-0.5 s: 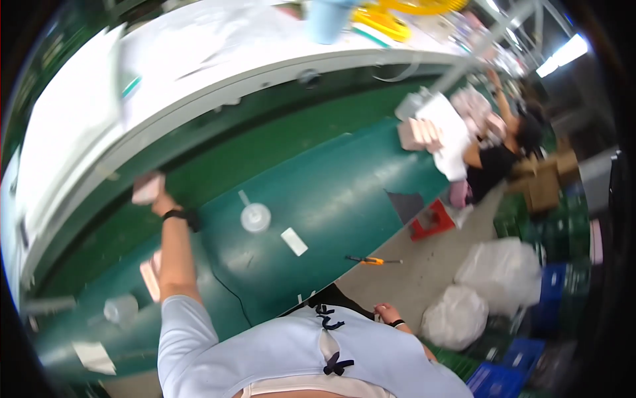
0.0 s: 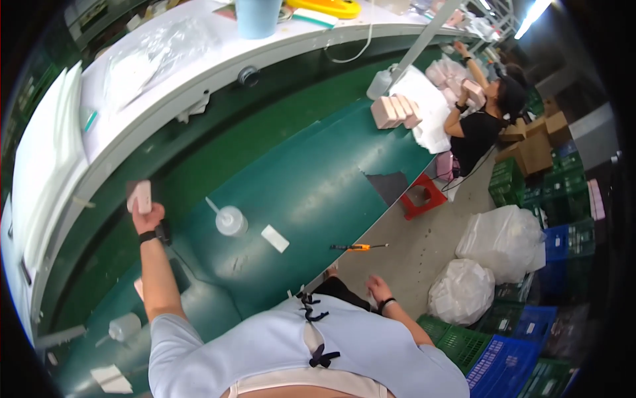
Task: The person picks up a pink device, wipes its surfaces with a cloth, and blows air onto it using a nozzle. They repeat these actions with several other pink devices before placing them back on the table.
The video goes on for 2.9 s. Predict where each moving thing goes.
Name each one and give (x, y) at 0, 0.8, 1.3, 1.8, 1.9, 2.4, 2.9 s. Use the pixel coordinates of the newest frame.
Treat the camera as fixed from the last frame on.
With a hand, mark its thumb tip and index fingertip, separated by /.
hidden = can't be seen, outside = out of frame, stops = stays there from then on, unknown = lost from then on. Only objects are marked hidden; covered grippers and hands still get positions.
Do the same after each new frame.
pink device: (141, 197) (259, 292) (286, 288) (275, 327) (273, 333) (262, 350) (246, 367)
orange air blow gun: (360, 247) (367, 232) (396, 239) (342, 277) (333, 270) (317, 294) (310, 296)
left hand: (138, 198)/(143, 193) (251, 304)/(252, 282) (289, 298)/(278, 282) (280, 332)/(266, 326) (278, 337)/(264, 333) (266, 357)/(246, 345) (253, 368)/(257, 348)
right hand: (368, 285)/(369, 275) (362, 234)/(360, 231) (394, 241)/(391, 233) (355, 267)/(353, 260) (350, 269)/(347, 262) (325, 286)/(322, 275) (323, 297)/(316, 283)

